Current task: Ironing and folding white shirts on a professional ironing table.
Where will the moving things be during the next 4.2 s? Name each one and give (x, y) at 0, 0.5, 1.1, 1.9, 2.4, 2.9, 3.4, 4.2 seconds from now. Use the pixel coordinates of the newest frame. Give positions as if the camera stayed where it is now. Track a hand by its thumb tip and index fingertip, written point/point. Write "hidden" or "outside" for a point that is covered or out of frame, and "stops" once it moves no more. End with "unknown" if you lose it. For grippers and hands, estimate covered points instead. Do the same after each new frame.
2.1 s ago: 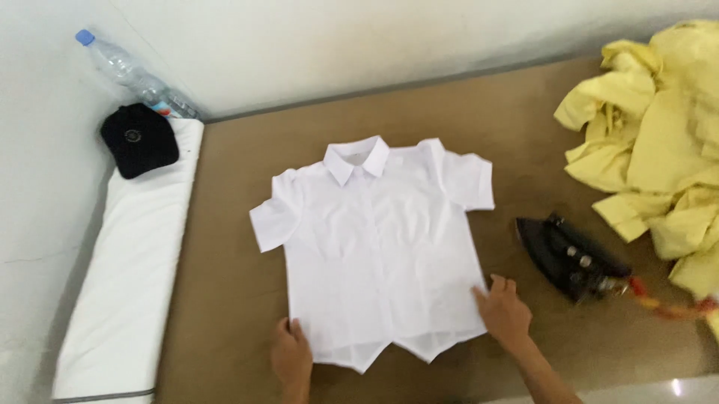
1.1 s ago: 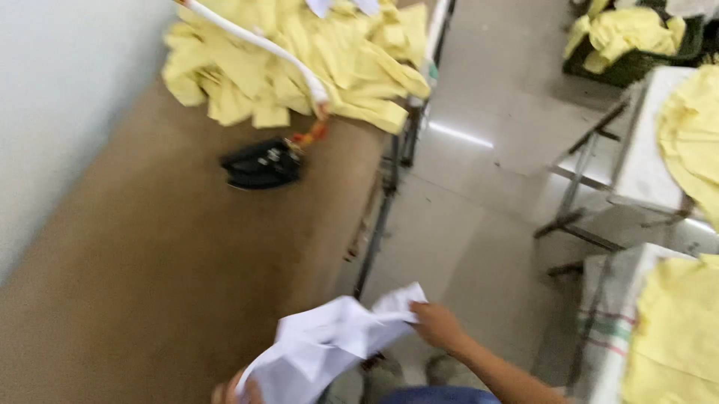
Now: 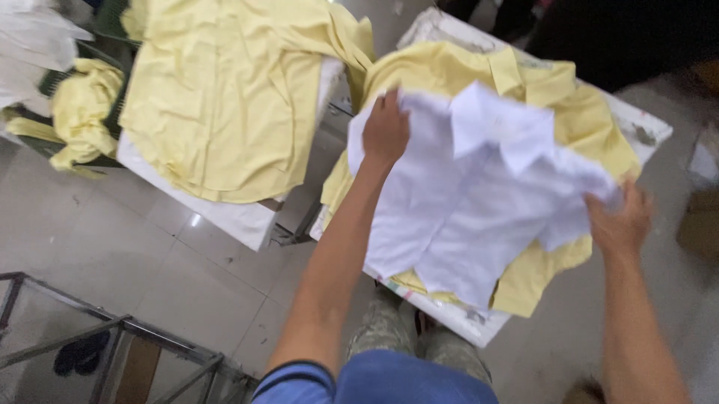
white short-sleeved shirt: (472, 202) (512, 162) hidden hidden hidden hidden hidden hidden
left hand: (408, 124)/(395, 90) (400, 282)/(402, 254) (231, 388)/(205, 378) outside outside outside outside outside
right hand: (582, 200)/(632, 193) (418, 271)/(426, 239) (257, 353)/(239, 335) outside outside outside outside outside

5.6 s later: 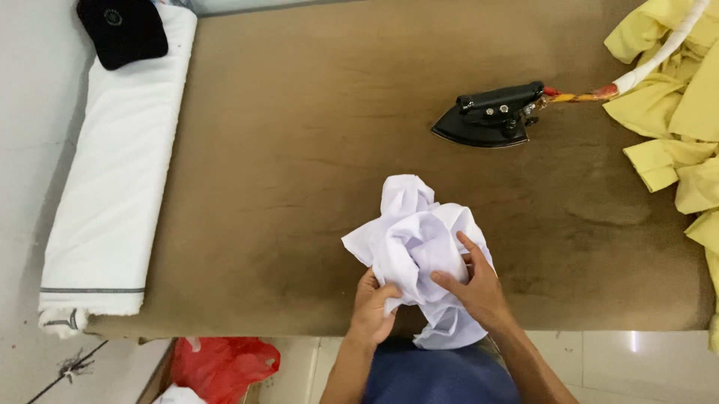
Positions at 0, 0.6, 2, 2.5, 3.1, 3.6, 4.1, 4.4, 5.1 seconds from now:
white short-sleeved shirt: (421, 252) (428, 246) (334, 357) (380, 285) (366, 255) (367, 250) (378, 254) (372, 265) (371, 259)
left hand: (408, 288)/(401, 259) (418, 279)/(399, 263) outside (320, 205)/(306, 210) (326, 191)/(330, 205) (323, 191)/(321, 211) (329, 195)/(326, 213) (331, 196)/(329, 211) (340, 191)/(340, 202)
right hand: (440, 271)/(460, 233) (428, 260)/(442, 260) (455, 384)/(432, 371) (478, 241)/(484, 228) (460, 210)/(475, 187) (516, 232)/(512, 201) (469, 241)/(469, 236) (478, 230)/(475, 225) (455, 202)/(460, 187)

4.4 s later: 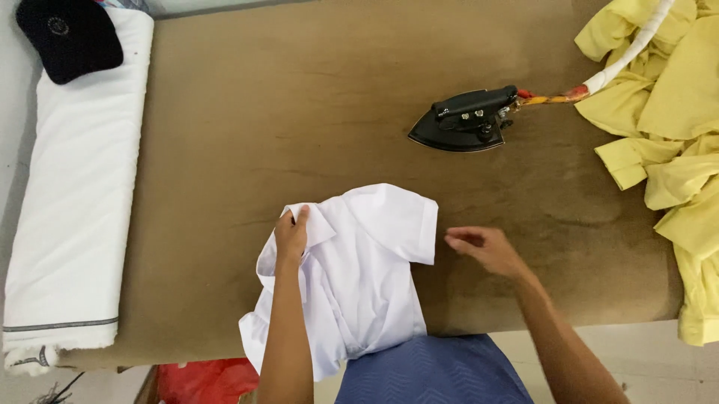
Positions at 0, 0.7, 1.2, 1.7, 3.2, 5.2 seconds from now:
white short-sleeved shirt: (351, 278) (348, 276) (349, 266) (349, 266) (314, 277) (507, 327)
black steam iron: (463, 121) (463, 121) (463, 121) (458, 117) (327, 202) (477, 126)
left hand: (307, 209)/(305, 224) (315, 203)/(316, 213) (329, 217)/(310, 207) (453, 258)/(442, 226) (285, 237)/(263, 223) (356, 348)/(355, 329)
right hand: (452, 241)/(449, 235) (430, 213)/(434, 196) (450, 196)/(454, 195) (433, 144)/(432, 130) (291, 195)/(317, 189) unknown

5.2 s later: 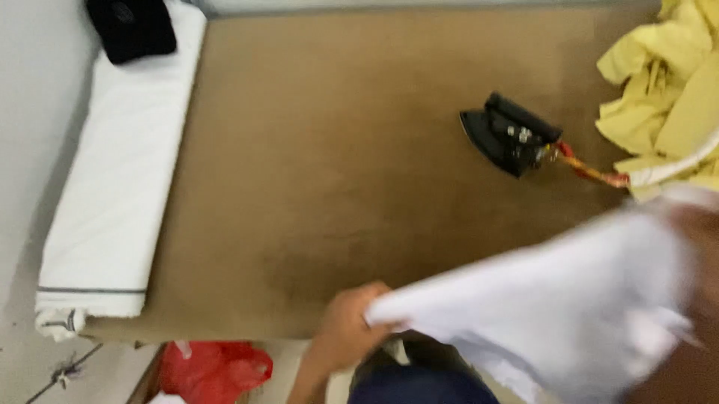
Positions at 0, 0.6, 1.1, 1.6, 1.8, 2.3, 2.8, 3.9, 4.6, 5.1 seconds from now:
white short-sleeved shirt: (562, 297) (468, 260) (472, 220) (464, 262) (454, 262) (455, 250) (455, 250) (455, 233) (475, 268) (427, 347)
black steam iron: (509, 136) (509, 136) (497, 128) (428, 206) (409, 184) (341, 246) (325, 235) (391, 142) (385, 110) (385, 110)
left hand: (402, 323)/(398, 307) (415, 201)/(407, 200) (364, 228)/(346, 226) (367, 267)/(349, 261) (361, 274)/(329, 257) (358, 312)/(324, 291) (333, 271)/(313, 260) (377, 206)/(371, 203) (399, 228)/(395, 226) (264, 329)/(254, 318)

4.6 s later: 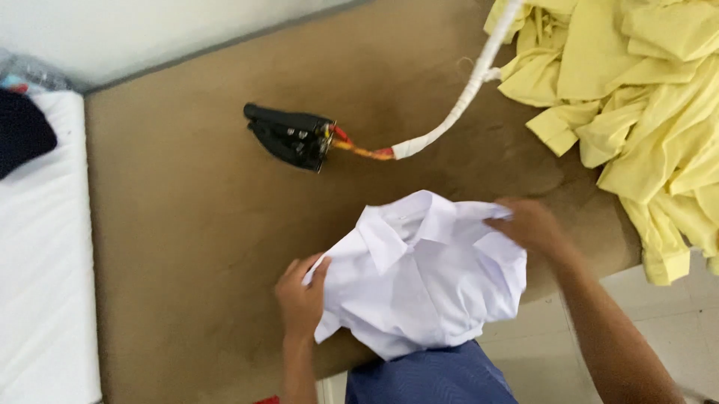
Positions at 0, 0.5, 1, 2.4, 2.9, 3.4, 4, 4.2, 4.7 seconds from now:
white short-sleeved shirt: (416, 275) (388, 370) (345, 288) (347, 284) (321, 251) (349, 270) (337, 268) (344, 269) (340, 277)
left hand: (326, 262)/(324, 260) outside/(205, 401) (252, 352)/(247, 351) (301, 231)/(304, 221) (290, 210)/(285, 200) (298, 209)/(296, 201) (302, 215)/(298, 209) (299, 217)/(291, 210) (283, 214)/(276, 209)
right hand: (490, 223)/(499, 205) (545, 263)/(542, 255) (453, 278)/(462, 276) (348, 221)/(335, 200) (315, 190)/(323, 176) (353, 194)/(356, 187) (332, 211)/(337, 197) (337, 205)/(347, 195) (247, 126)/(266, 114)

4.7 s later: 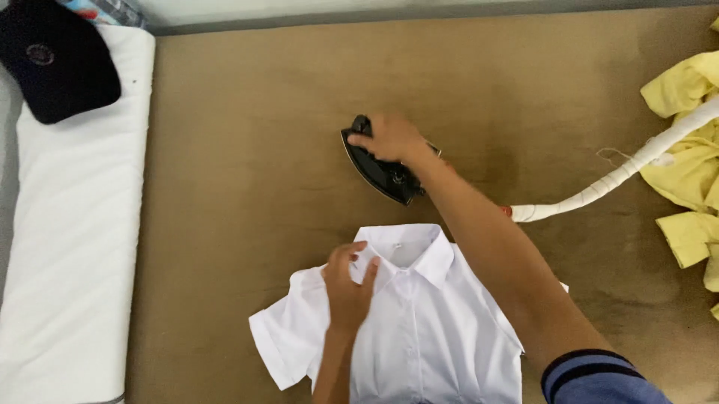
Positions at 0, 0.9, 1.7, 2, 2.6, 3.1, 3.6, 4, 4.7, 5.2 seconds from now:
white short-sleeved shirt: (410, 331) (410, 331) (411, 337) (408, 330) (416, 325) (387, 287) (377, 262) (382, 261) (390, 277) (390, 277)
black steam iron: (389, 160) (375, 255) (429, 333) (437, 368) (603, 263) (623, 253) (623, 253) (623, 253) (520, 300) (515, 368)
left hand: (377, 262)/(367, 250) (359, 289)/(334, 263) (409, 265)/(401, 259) (407, 260)/(400, 256) (332, 270)/(317, 264) (295, 181)/(270, 174) (485, 222)/(488, 204) (494, 211)/(486, 208) (518, 395)/(510, 362) outside/(435, 380)
right hand: (353, 142)/(373, 130) (340, 242)/(369, 232) (403, 304)/(423, 308) (407, 341)/(428, 344) (588, 218)/(619, 232) (486, 166)/(493, 150) (489, 376)/(498, 341) (495, 376)/(491, 360) (497, 266)/(516, 254) (490, 349)/(510, 343)

